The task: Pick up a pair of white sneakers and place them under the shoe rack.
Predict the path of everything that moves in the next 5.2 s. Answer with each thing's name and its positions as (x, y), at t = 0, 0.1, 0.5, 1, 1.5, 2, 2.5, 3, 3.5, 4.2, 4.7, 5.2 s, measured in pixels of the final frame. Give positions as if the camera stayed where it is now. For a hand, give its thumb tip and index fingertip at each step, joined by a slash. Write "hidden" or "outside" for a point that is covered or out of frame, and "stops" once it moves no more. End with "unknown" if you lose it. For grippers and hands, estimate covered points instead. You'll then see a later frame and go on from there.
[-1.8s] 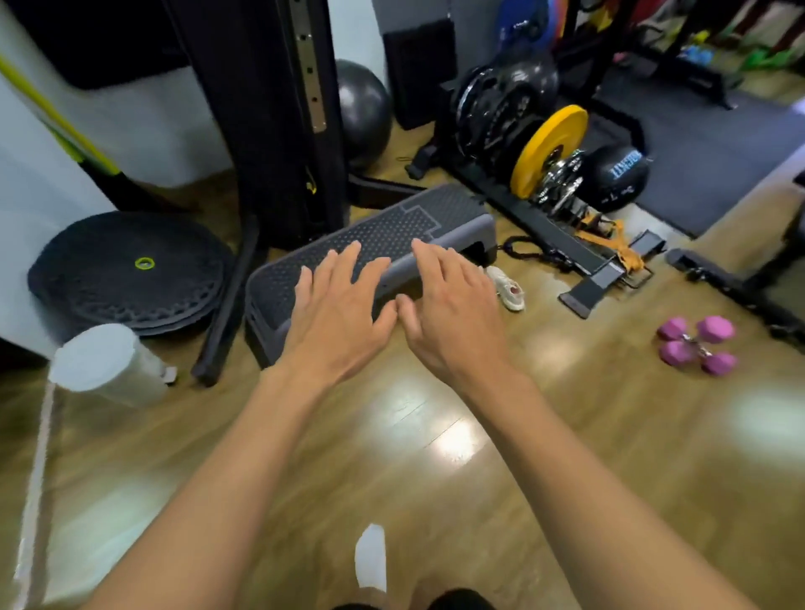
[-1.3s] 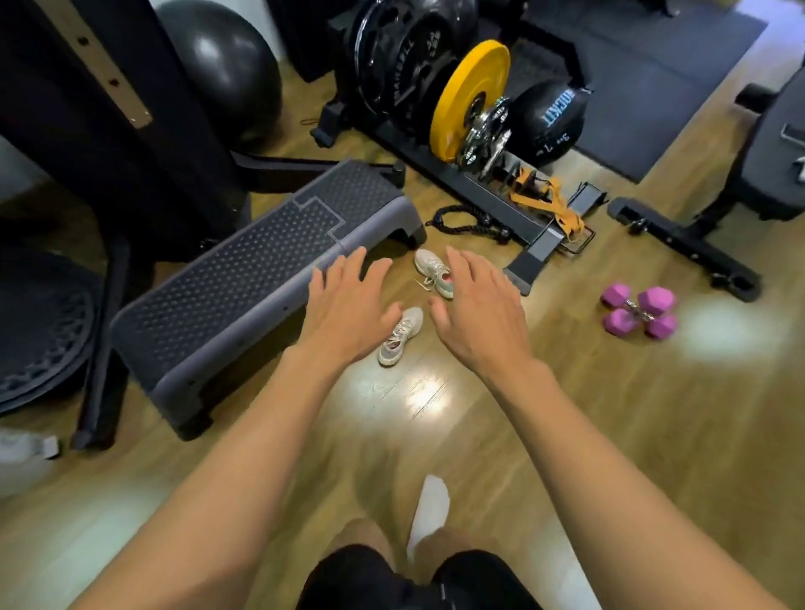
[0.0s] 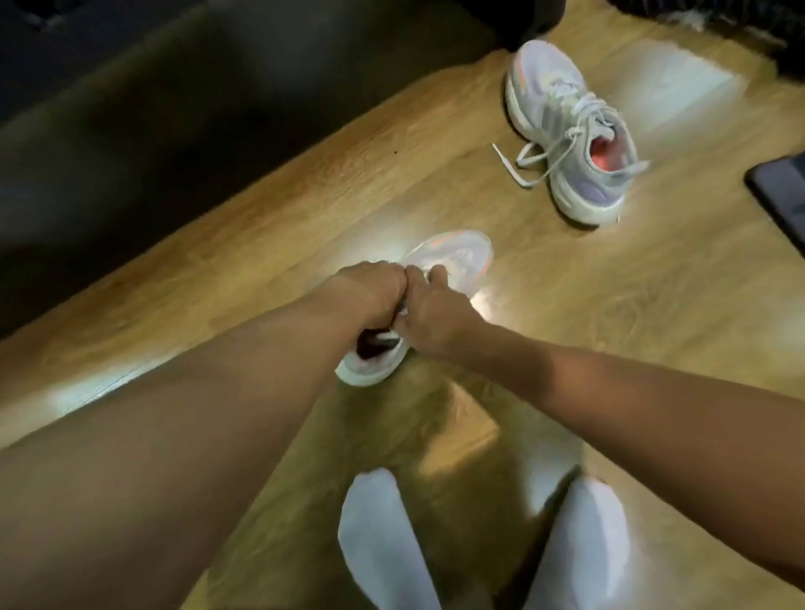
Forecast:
white sneaker with orange and lilac accents: (421, 296) (408, 304) (434, 183) (492, 188) (483, 191) (441, 206) (441, 191) (411, 107) (429, 177) (419, 347) hidden hidden
white sneaker with orange and lilac accents: (570, 131) (570, 131) (570, 131) (570, 131) (572, 129) (612, 103) (555, 182) (559, 196) (540, 185) (561, 265) hidden hidden
left hand: (394, 312)/(394, 288) (392, 309)/(391, 290) (429, 198)/(422, 203) (492, 212)/(488, 210) (474, 197)/(464, 184) (429, 205)/(421, 185) (492, 246)/(475, 187) (398, 98)/(406, 69) (458, 241)/(468, 198) (458, 294)/(477, 281) unknown
right hand: (393, 315)/(400, 271) (392, 307)/(401, 274) (427, 174)/(432, 158) (507, 178)/(500, 144) (585, 150)/(599, 107) (653, 115)/(633, 105) (550, 196)/(558, 146) (549, 245)/(554, 177) (510, 220)/(519, 210) (527, 240)/(533, 222) unknown

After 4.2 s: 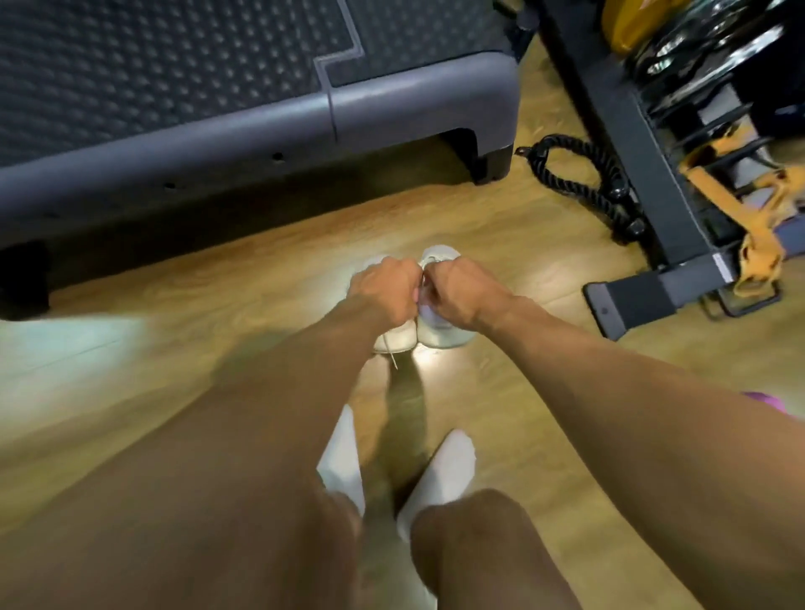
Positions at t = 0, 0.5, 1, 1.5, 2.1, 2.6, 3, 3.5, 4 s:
white sneaker with orange and lilac accents: (390, 321) hidden hidden hidden hidden hidden hidden outside outside
white sneaker with orange and lilac accents: (443, 299) hidden hidden hidden hidden hidden hidden outside outside

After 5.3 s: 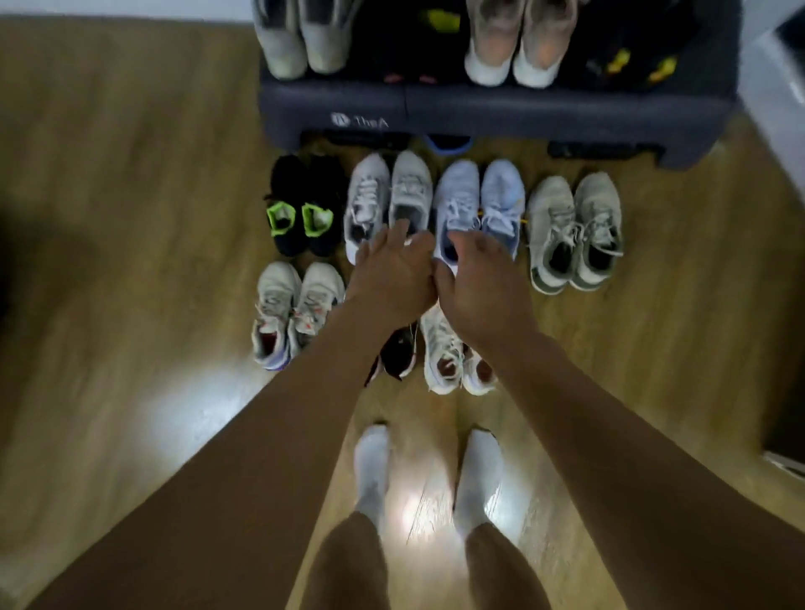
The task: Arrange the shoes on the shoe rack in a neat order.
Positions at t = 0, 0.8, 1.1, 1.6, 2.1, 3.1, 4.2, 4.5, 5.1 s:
left hand: (431, 264)/(427, 238) outside (216, 2)/outside (284, 58)/(289, 32) (273, 53)/(282, 42) (377, 47)/(383, 37) (502, 44)/(511, 30) (503, 53)/(517, 22) (621, 38)/outside
right hand: (439, 256)/(451, 233) outside outside (279, 36)/outside (308, 41)/(310, 13) (426, 44)/(427, 39) (529, 56)/(531, 38) (556, 50)/(550, 27) outside

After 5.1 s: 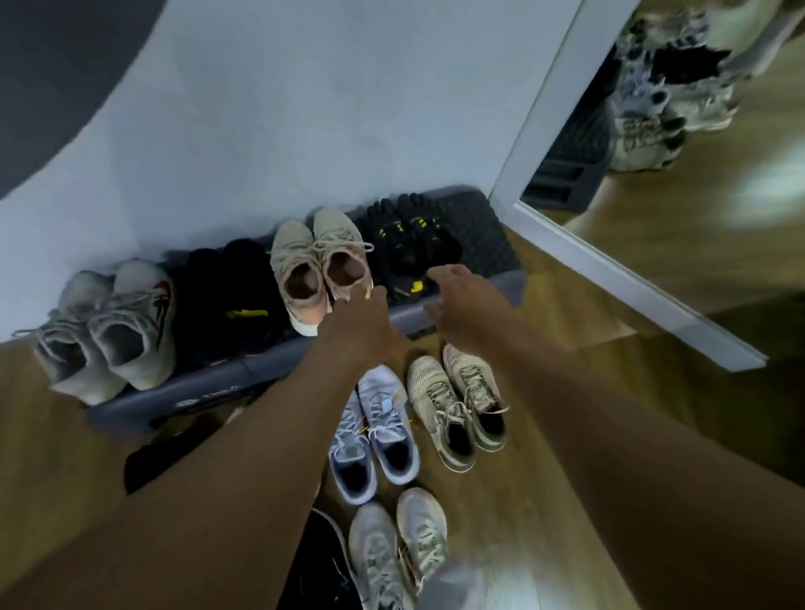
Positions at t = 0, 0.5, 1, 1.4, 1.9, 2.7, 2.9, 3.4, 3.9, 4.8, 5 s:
plain white lace-up trainer: (226, 461) (226, 461) (226, 461) (226, 461) (226, 461) (226, 461) (226, 461) (226, 461) (226, 461) (240, 450) (243, 449)
plain white lace-up trainer: (270, 427) (270, 427) (270, 427) (270, 427) (270, 427) (270, 427) (270, 427) (270, 427) (270, 427) (287, 424) (290, 421)
left hand: (392, 324)/(379, 285) (435, 291)/(421, 270) (421, 278)/(411, 278) (422, 281)/(412, 277) (484, 444)/(469, 429) (464, 446)/(461, 439) (464, 451)/(463, 444) (401, 481)/(383, 458) (365, 499)/(362, 482) (269, 511)/(250, 487) (254, 518)/(240, 498)
right hand: (424, 300)/(429, 271) (450, 277)/(445, 256) (448, 282)/(445, 280) (450, 285)/(444, 281) (499, 418)/(492, 407) (484, 432)/(477, 425) (488, 435)/(479, 427) (435, 486)/(428, 472) (394, 476)/(389, 463) (288, 507)/(278, 485) (282, 501)/(272, 482)

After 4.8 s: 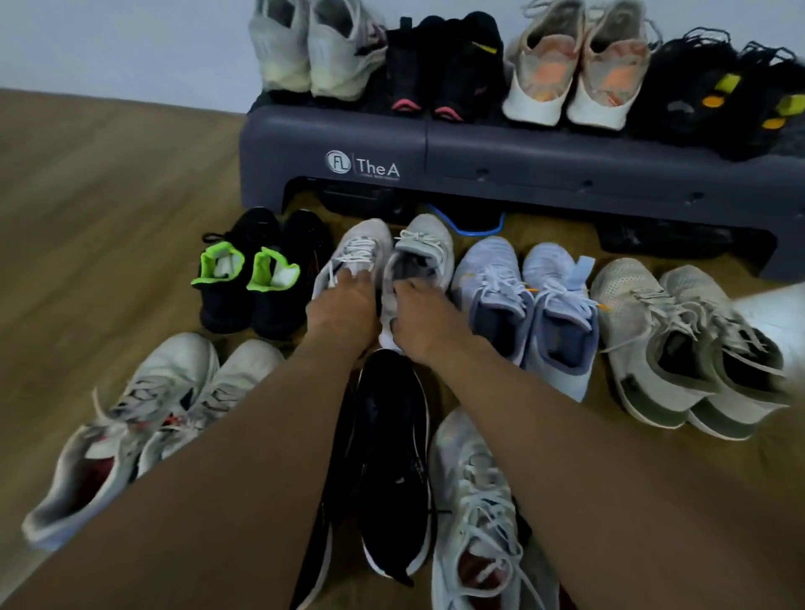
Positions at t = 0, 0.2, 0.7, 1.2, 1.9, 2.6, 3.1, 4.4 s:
plain white lace-up trainer: (353, 267) (355, 272) (357, 274) (356, 285) stops
plain white lace-up trainer: (418, 268) (419, 272) (412, 281) (416, 292) stops
left hand: (370, 310)/(362, 271) (344, 316)/(340, 287) (359, 317)/(359, 301) (323, 302)/(320, 281) (233, 299)/(234, 276) (209, 328)/(217, 288) (108, 508)/(135, 449) (123, 540)/(139, 505)
right hand: (398, 312)/(397, 284) (386, 316)/(385, 291) (388, 326)/(381, 299) (338, 301)/(335, 273) (253, 305)/(256, 288) (224, 338)/(231, 298) (105, 515)/(134, 472) (99, 582)/(114, 555)

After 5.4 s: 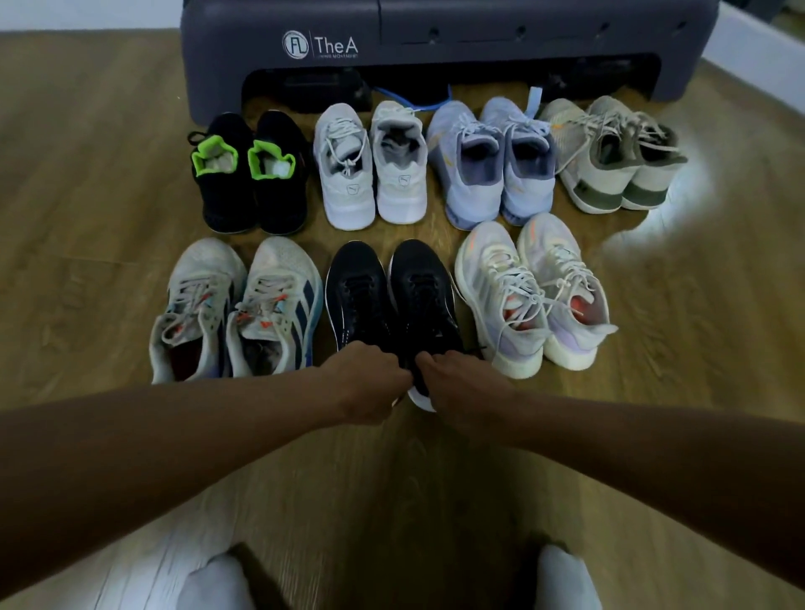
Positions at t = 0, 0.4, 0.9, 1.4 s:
white sneaker with orange and lilac accents: (501, 299) (501, 299) (487, 297) (493, 314)
white sneaker with orange and lilac accents: (565, 289) (565, 289) (550, 281) (548, 293)
black sneaker with white sole: (358, 308) (360, 309) (365, 292) (365, 292)
left hand: (403, 389)/(396, 383) (444, 379)/(424, 368) (543, 346)/(537, 338) (547, 365)/(541, 363)
right hand: (414, 385)/(421, 376) (435, 365)/(435, 340) (540, 330)/(557, 303) (573, 342)/(570, 327)

